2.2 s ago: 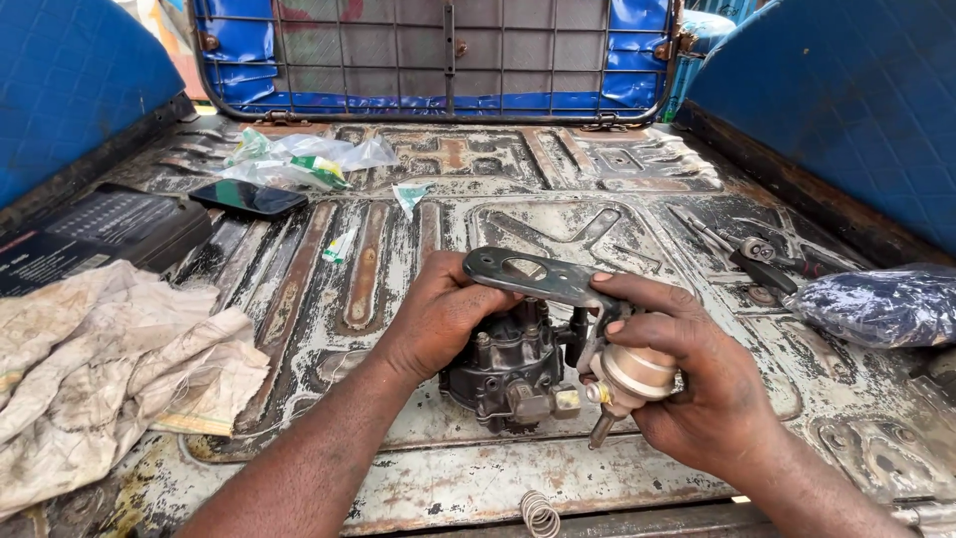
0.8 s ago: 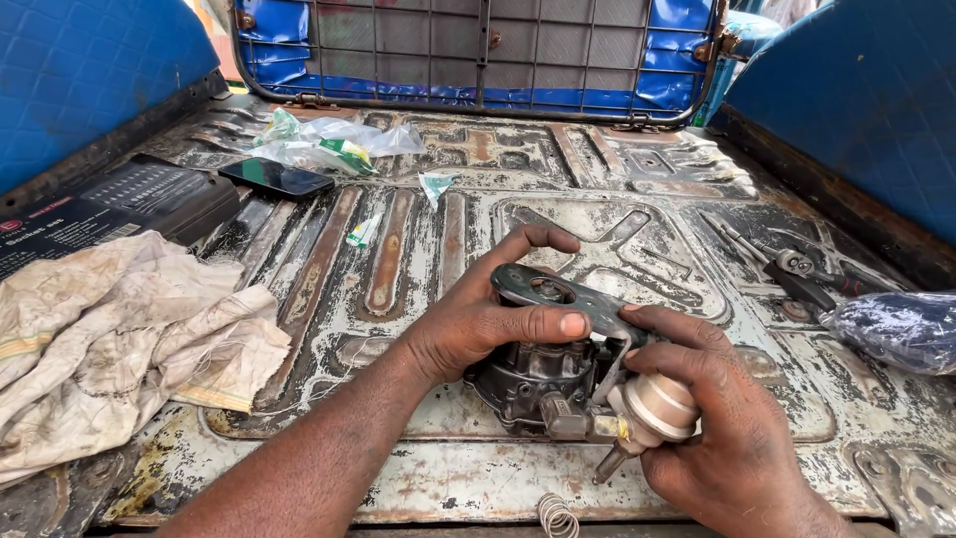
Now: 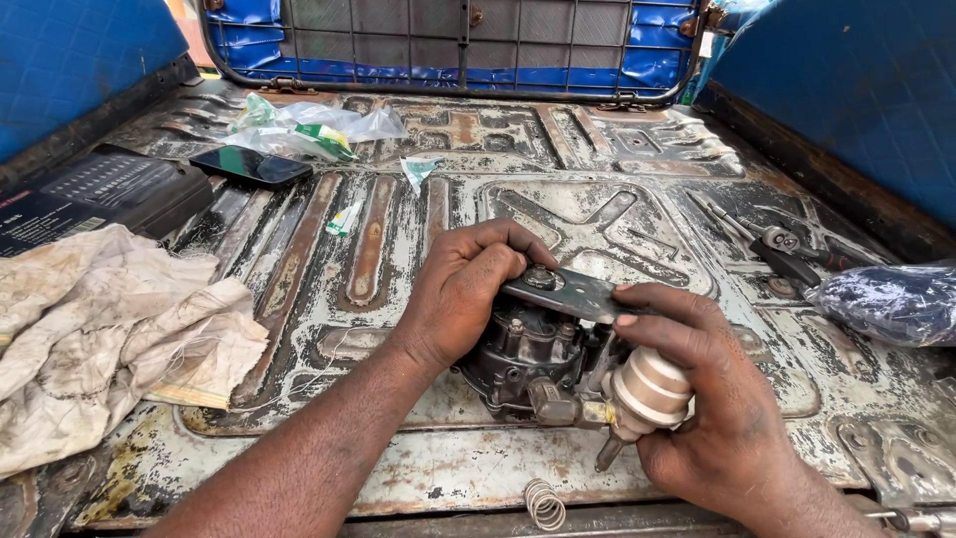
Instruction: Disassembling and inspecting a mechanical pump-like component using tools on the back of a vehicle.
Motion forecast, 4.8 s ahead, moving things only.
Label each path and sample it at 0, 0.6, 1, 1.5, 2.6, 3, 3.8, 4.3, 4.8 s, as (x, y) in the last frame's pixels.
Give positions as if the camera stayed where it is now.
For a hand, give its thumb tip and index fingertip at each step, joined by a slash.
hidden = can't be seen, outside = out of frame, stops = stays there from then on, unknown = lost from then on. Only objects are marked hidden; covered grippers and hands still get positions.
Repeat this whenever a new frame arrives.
black pump assembly with bracket and silver canister: (560, 350) (575, 354) (576, 356) (574, 368) (564, 371) (567, 369) (582, 367) (594, 372) (567, 361)
left hand: (515, 261)/(546, 266) (523, 266)/(557, 268) (515, 241)/(550, 238) (551, 296)/(542, 282) (559, 331)/(518, 267) (559, 327)/(525, 278) (584, 410)/(520, 231) (561, 381)/(512, 235) (575, 385)/(512, 231)
right hand: (609, 403)/(624, 325) (627, 438)/(669, 337) (635, 441)/(676, 337) (642, 436)/(669, 337) (647, 443)/(677, 353) (651, 444)/(675, 346) (651, 476)/(675, 406) (704, 464)/(704, 377) (641, 479)/(667, 357)

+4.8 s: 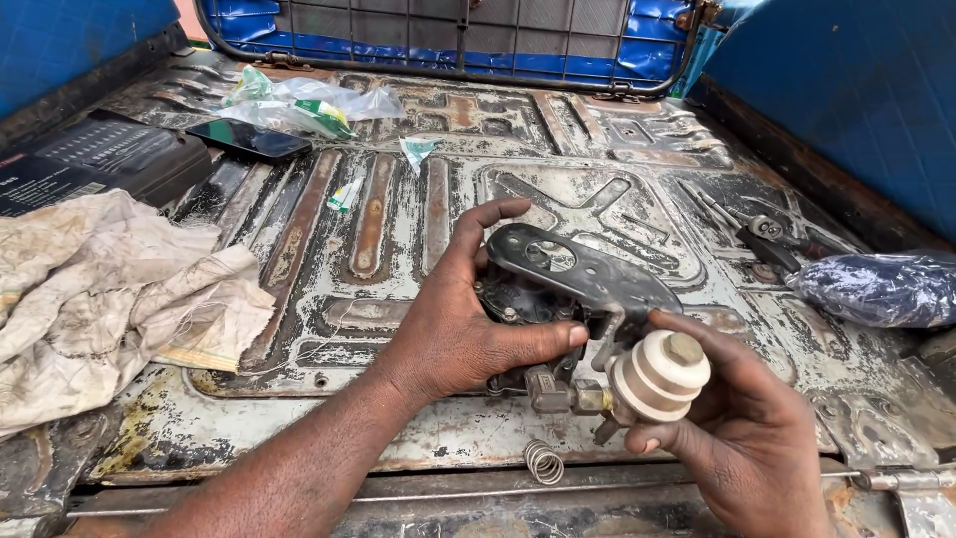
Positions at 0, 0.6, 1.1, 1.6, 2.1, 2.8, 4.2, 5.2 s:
left hand: (579, 344)/(521, 204) (579, 331)/(511, 208) (570, 305)/(527, 239) (629, 305)/(600, 249) (617, 308)/(588, 258) (610, 301)/(581, 261) (613, 293)/(573, 239) (608, 295)/(577, 195)
right hand: (636, 434)/(662, 324) (625, 404)/(636, 302) (626, 400)/(634, 305) (623, 394)/(630, 303) (614, 394)/(629, 297) (602, 401)/(628, 295) (613, 378)/(642, 294) (615, 379)/(650, 290)

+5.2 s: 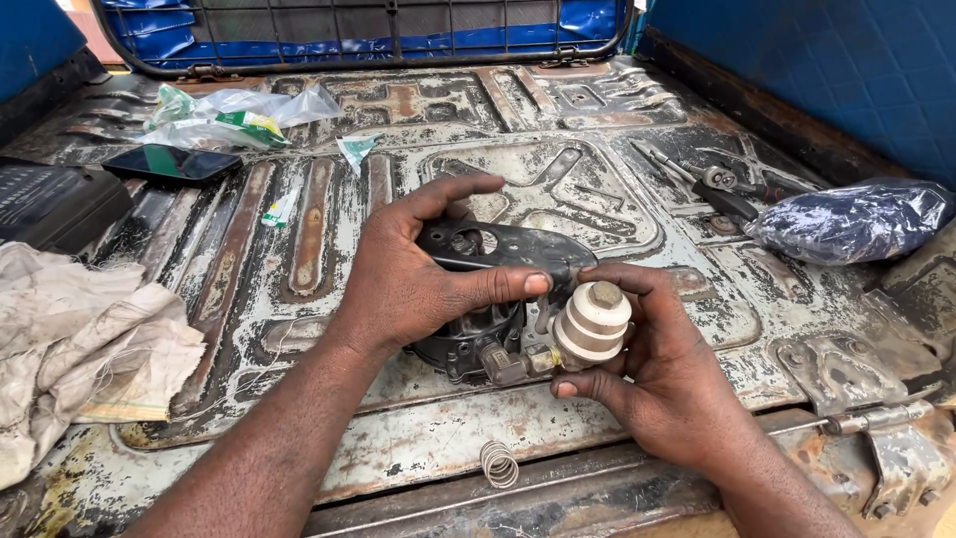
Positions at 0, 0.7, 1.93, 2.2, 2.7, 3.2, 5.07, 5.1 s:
black pump assembly with bracket and silver canister: (512, 312) (504, 316) (505, 317) (505, 315) (503, 320) (502, 316) (486, 316) (487, 315)
silver open-ended wrench: hidden hidden hidden hidden hidden hidden (872, 285) (891, 335)
left hand: (538, 298)/(499, 192) (522, 302)/(507, 244) (520, 301)/(503, 242) (518, 298)/(503, 238) (519, 305)/(503, 242) (522, 305)/(506, 243) (514, 300)/(498, 242) (515, 299)/(498, 241)
right hand: (567, 378)/(591, 280) (556, 392)/(582, 278) (572, 415)/(600, 324) (571, 415)/(600, 324) (565, 415)/(602, 333) (568, 417)/(601, 333) (858, 270)/(833, 271) (858, 270)/(833, 271)

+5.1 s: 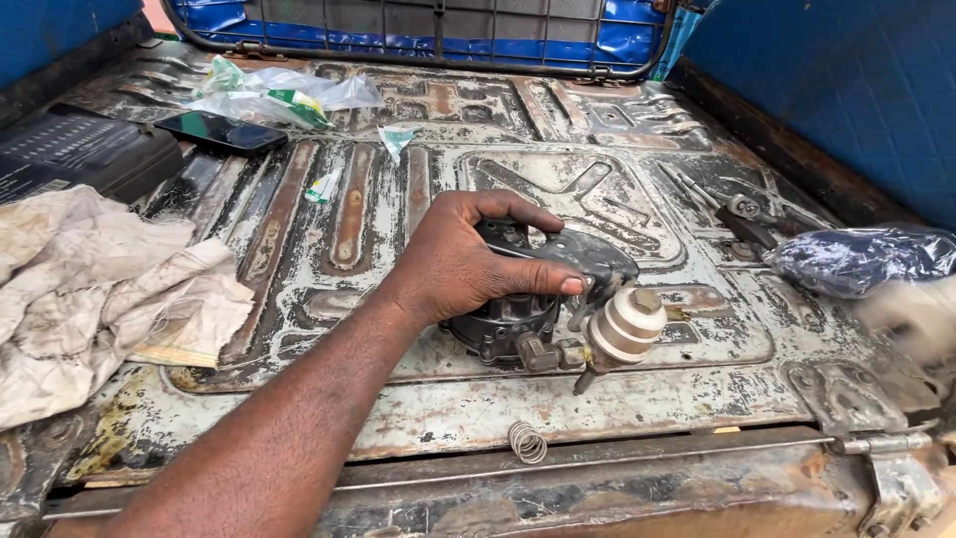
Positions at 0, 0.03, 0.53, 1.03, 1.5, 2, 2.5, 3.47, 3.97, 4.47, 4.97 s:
silver open-ended wrench: (914, 317) (928, 366) (732, 302) (615, 430) (749, 334) (644, 466) (612, 460) (747, 359) (688, 328) (703, 281) (627, 417)
right hand: (903, 300)/(875, 301) (903, 300)/(875, 301) (739, 273)/(732, 245) (621, 520)/(613, 472) (736, 367)/(714, 326) (671, 510)/(660, 487) (625, 532)/(614, 503) (790, 376)/(747, 377) (663, 336)/(648, 344) (740, 265)/(691, 282) (652, 444)/(643, 413)

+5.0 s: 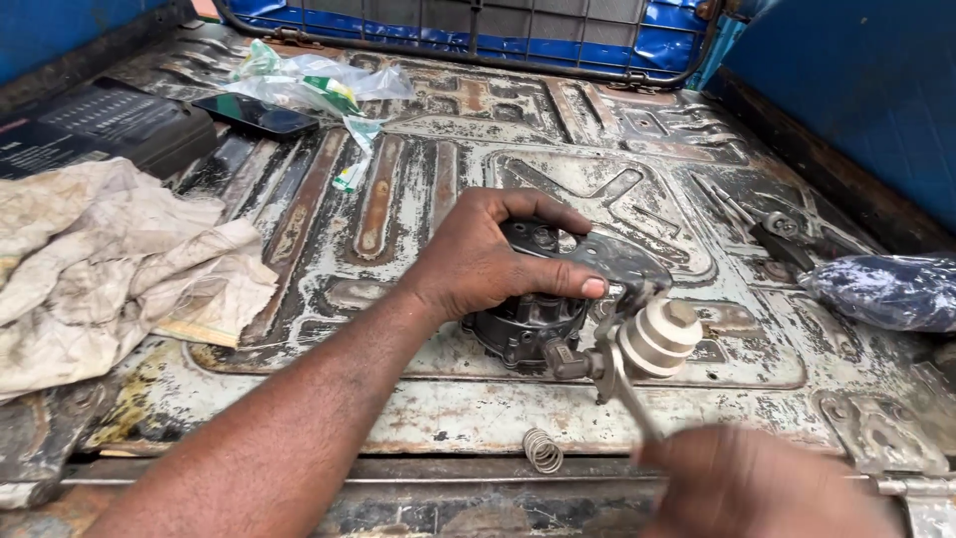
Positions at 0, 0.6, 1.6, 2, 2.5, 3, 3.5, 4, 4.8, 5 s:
silver open-ended wrench: (645, 426) (931, 366) (751, 375) (884, 330) (646, 245) (633, 458) (665, 246) (679, 472) (642, 457) (750, 380)
left hand: (594, 293)/(581, 234) (602, 288)/(590, 208) (578, 314)/(589, 214) (595, 276)/(594, 235) (592, 303)/(592, 242) (590, 295)/(594, 239) (589, 290)/(592, 236) (586, 292)/(589, 240) (600, 296)/(599, 236) (600, 292)/(599, 238)
right hand: (671, 456)/(663, 423) (908, 306)/(874, 288) (708, 352)/(691, 329) (876, 211)/(820, 287) (622, 192)/(631, 228) outside/(637, 506) (690, 176)/(661, 228) (685, 236)/(671, 255) outside/(660, 511) (787, 419)/(765, 402)

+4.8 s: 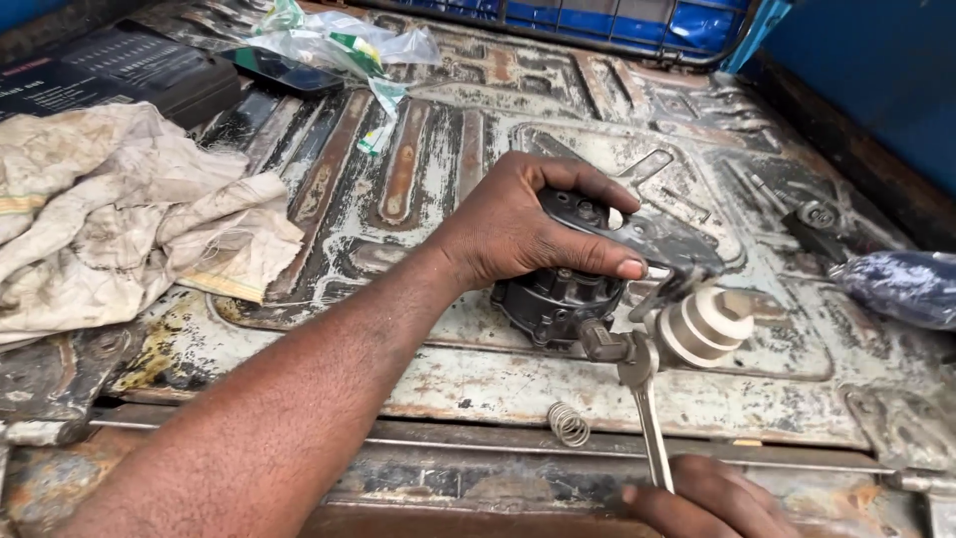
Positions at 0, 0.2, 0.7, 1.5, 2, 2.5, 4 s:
silver open-ended wrench: (654, 445) (785, 373) (686, 225) (812, 264) (674, 463) (698, 223) (836, 277)
right hand: outside/(670, 500) (824, 415)/(798, 396) (690, 162)/(673, 223) (831, 229)/(781, 255) (684, 536)/(675, 509) (718, 175)/(694, 223) (863, 263)/(803, 298)

